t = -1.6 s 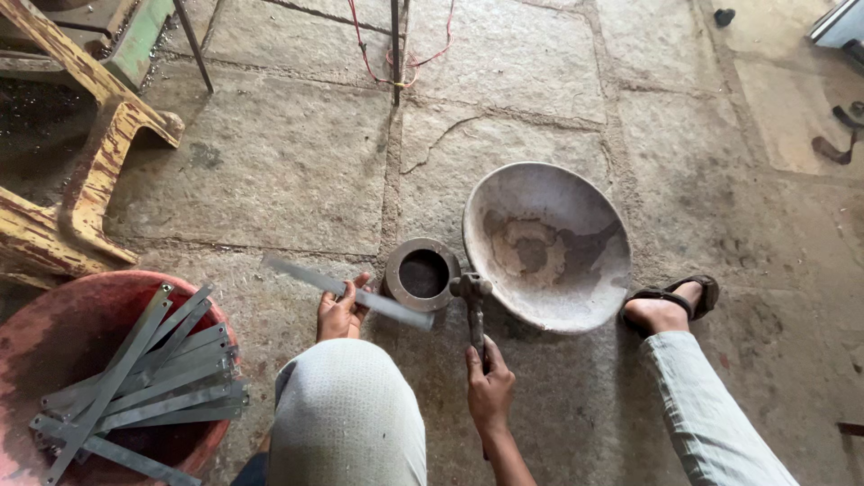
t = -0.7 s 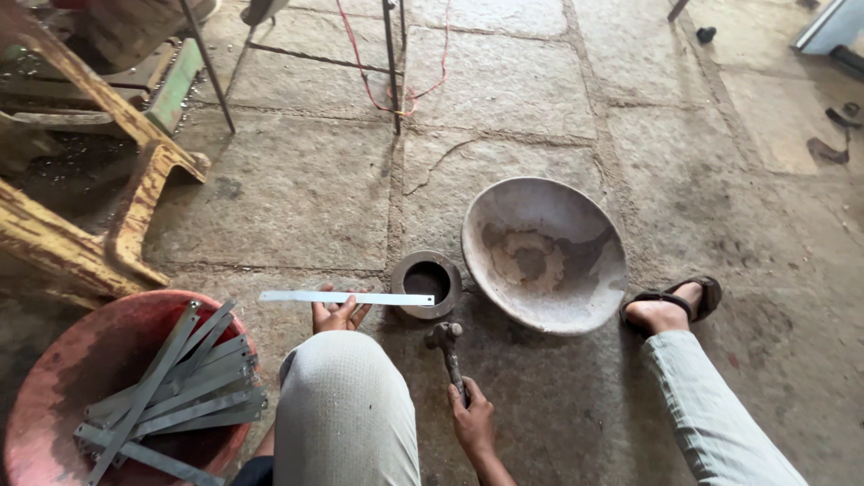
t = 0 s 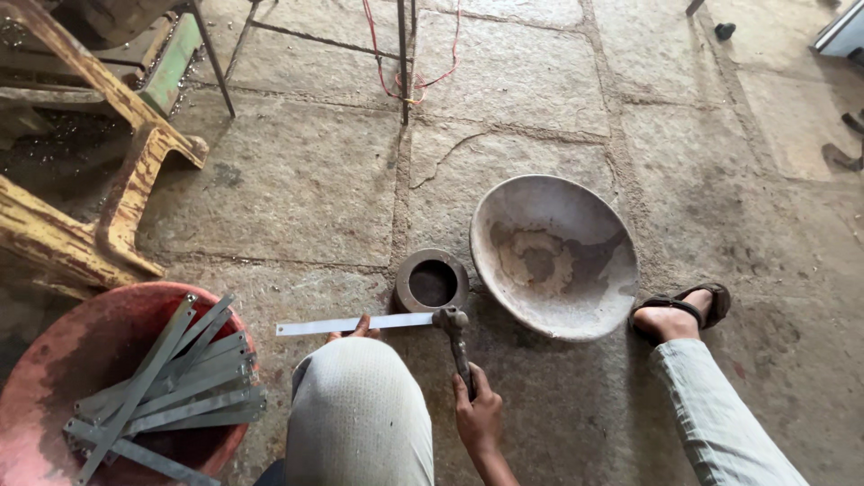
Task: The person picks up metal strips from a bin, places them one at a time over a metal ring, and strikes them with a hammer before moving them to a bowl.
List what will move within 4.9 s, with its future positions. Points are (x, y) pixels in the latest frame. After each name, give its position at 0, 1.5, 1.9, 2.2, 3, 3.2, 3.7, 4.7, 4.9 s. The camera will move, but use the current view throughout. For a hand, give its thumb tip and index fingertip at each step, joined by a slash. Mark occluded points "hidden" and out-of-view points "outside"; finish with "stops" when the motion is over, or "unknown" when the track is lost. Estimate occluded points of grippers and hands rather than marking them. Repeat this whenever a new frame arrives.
ball-peen hammer: (462, 359) (471, 345) (458, 347) (459, 345) (457, 351) (487, 397) (485, 385) (480, 373) (480, 367)
red plastic basin: (124, 392) (124, 392) (124, 392) (124, 392) (124, 392) (124, 392) (124, 392) (189, 381) (243, 333)
flat metal strip: (358, 324) (365, 340) (363, 343) (356, 346) (357, 341) (407, 300) (550, 287) stops
left hand: (356, 311)/(352, 315) (369, 331)/(363, 338) (368, 333)/(363, 339) (365, 334)/(359, 339) (365, 326)/(360, 330) (418, 296)/(409, 297) (288, 304)/(272, 293) (235, 465)/(237, 456) (272, 441)/(273, 459)
right hand: (458, 377)/(464, 368) (462, 347)/(470, 325) (457, 349)/(465, 332) (454, 353)/(462, 336) (457, 356)/(461, 341) (482, 397)/(488, 389) (479, 388)/(485, 383) (475, 373)/(480, 371) (475, 370)/(481, 367)

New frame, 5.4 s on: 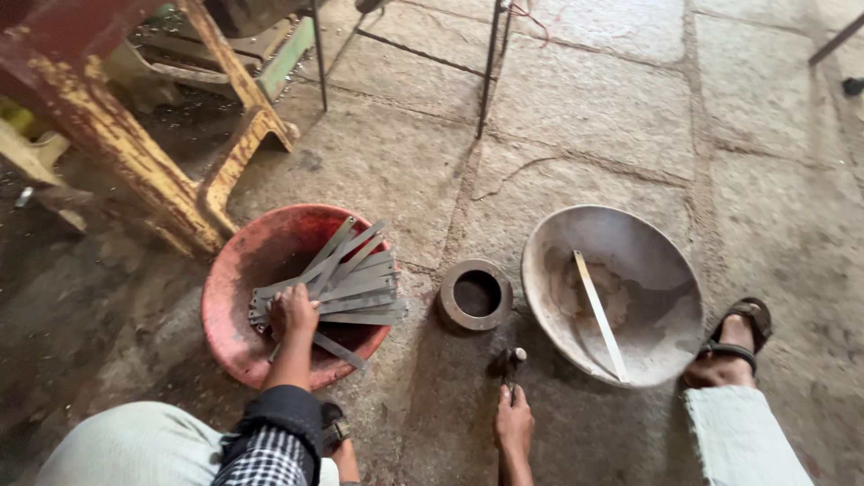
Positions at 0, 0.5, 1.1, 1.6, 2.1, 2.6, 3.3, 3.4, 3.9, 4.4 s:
ball-peen hammer: (510, 383) (514, 387) (518, 353) (507, 341) (507, 345) (541, 360) (495, 342) (500, 339) (486, 349) (506, 388)
flat metal strip: (328, 266) (444, 359) (408, 368) (409, 367) (410, 379) (406, 322) (400, 340) (402, 333) (394, 339) (406, 320)
left hand: (317, 303)/(304, 294) (437, 333)/(428, 350) (431, 348)/(419, 347) (433, 352)/(419, 353) (433, 358)/(420, 360) (428, 307)/(420, 304) (424, 328)/(419, 333) (425, 327)/(417, 330) (421, 327)/(415, 331) (425, 317)/(417, 316)
right hand: (506, 387)/(518, 385) (510, 389)/(520, 389) (515, 358)/(524, 344) (501, 346)/(508, 332) (506, 349)/(509, 343) (541, 362)/(548, 354) (491, 346)/(504, 330) (500, 347)/(507, 332) (483, 352)/(496, 336) (501, 391)/(513, 386)

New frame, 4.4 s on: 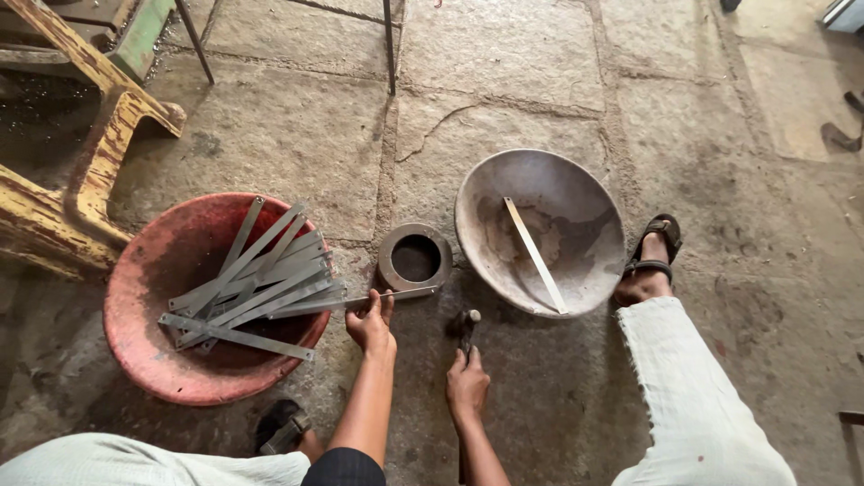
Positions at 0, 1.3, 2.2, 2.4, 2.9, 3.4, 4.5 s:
ball-peen hammer: (466, 347) (478, 341) (452, 296) (458, 298) (496, 318) (473, 293) (466, 295)
flat metal strip: (354, 302) (544, 250) stops
flat metal strip: (236, 336) (269, 313) (360, 312) (359, 313) (398, 287) (386, 328) (386, 330)
left hand: (374, 294)/(366, 294) (289, 295)/(289, 299) (385, 300)/(374, 304) (384, 299)/(375, 303) (401, 294)/(401, 298) (391, 321)/(382, 327) (393, 319)/(384, 325)
right hand: (461, 350)/(473, 343) (473, 342)/(485, 338) (445, 303)/(454, 281) (452, 306)/(462, 289) (491, 314)/(501, 306) (467, 296)/(478, 282) (458, 301)/(471, 285)

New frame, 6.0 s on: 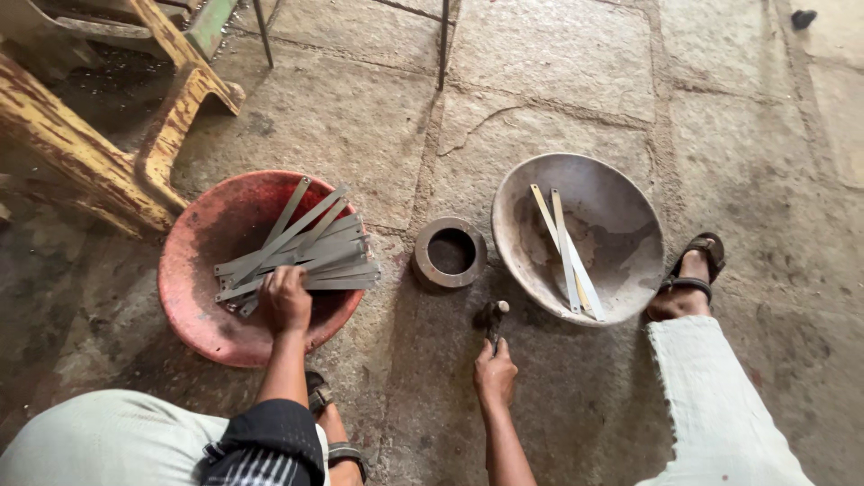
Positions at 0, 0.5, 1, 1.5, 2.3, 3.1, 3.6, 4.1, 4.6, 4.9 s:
ball-peen hammer: (493, 337) (491, 333) (483, 298) (487, 295) (507, 321) (488, 292) (480, 290) (499, 353) (492, 342) (493, 340)
flat metal strip: (300, 274) (411, 316) (404, 323) (404, 320) (396, 283) (396, 303) (392, 303) (569, 264) (564, 235) (564, 235)
left hand: (302, 276)/(307, 273) (422, 306)/(415, 310) (423, 311)/(416, 315) (419, 308)/(414, 313) (408, 274)/(404, 273) (403, 297)/(396, 300) (403, 293)/(395, 296) (540, 237)/(526, 222) (284, 269)/(277, 273) (294, 293)/(292, 283)
right hand: (487, 341)/(501, 337) (488, 332)/(498, 327) (484, 294)/(493, 284) (480, 292)/(492, 284) (500, 320)/(511, 315) (477, 292)/(492, 277) (478, 293)/(487, 288) (495, 349)/(499, 342) (486, 346)/(496, 343) (487, 345)/(499, 343)

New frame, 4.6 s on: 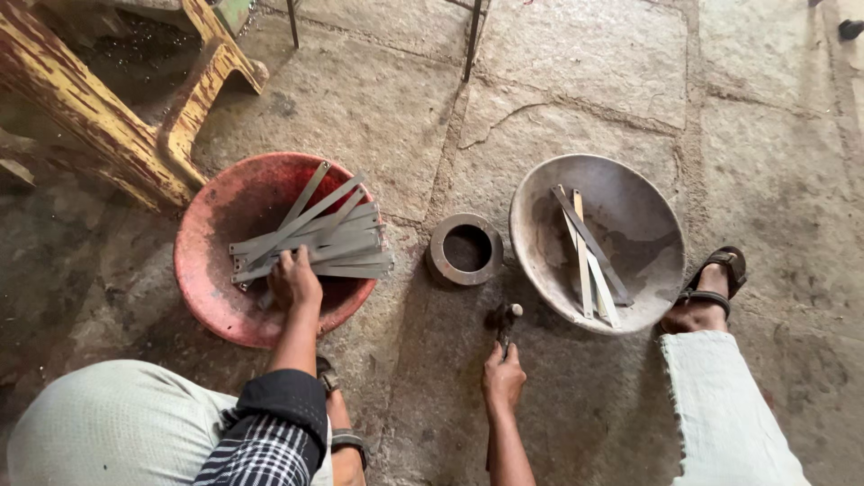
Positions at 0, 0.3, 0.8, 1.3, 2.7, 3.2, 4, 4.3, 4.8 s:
ball-peen hammer: (504, 340) (504, 338) (504, 338) (514, 311) (516, 320) (515, 290) (498, 335) (503, 338) (494, 338)
flat metal strip: (308, 261) (311, 268) (383, 271) (430, 318) (402, 286) (403, 293) (453, 234) (547, 227) (541, 218)
left hand: (301, 250)/(294, 253) (310, 274)/(308, 264) (420, 256)/(413, 257) (434, 314)/(430, 331) (419, 280)/(416, 277) (418, 288)/(417, 286) (474, 243)/(476, 240) (537, 226)/(520, 216) (330, 263)/(318, 258)
right hand: (497, 343)/(507, 341) (498, 343)/(510, 341) (497, 340)/(510, 339) (509, 311)/(518, 304) (512, 319)/(519, 317) (504, 290)/(517, 280) (494, 333)/(499, 333) (497, 341)/(506, 341) (489, 342)/(499, 341)

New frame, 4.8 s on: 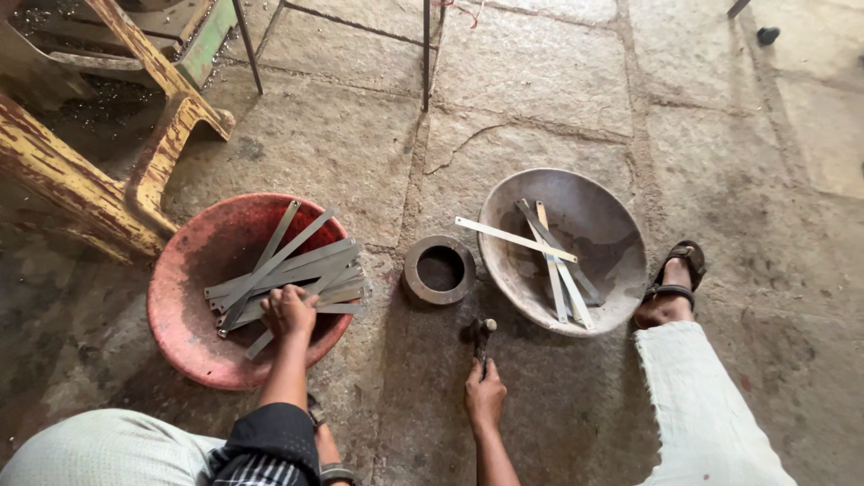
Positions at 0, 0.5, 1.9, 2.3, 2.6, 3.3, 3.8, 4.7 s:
ball-peen hammer: (482, 355) (484, 353) (510, 317) (494, 313) (485, 307) (479, 315) (484, 327) (490, 346)
flat metal strip: (300, 304) (417, 327) (389, 302) (383, 318) (387, 319) (383, 320) (499, 251) (549, 253)
left hand: (314, 299)/(302, 295) (419, 321)/(413, 322) (392, 289)/(391, 288) (394, 309)/(376, 310) (395, 312)/(378, 314) (398, 307)/(388, 308) (504, 236)/(490, 239) (514, 235)/(506, 225)
right hand: (477, 360)/(487, 358) (480, 358)/(489, 355) (505, 315)/(512, 315) (490, 318)/(499, 315) (478, 313)/(488, 302) (476, 321)/(483, 316) (484, 351)/(492, 352) (491, 345)/(498, 356)

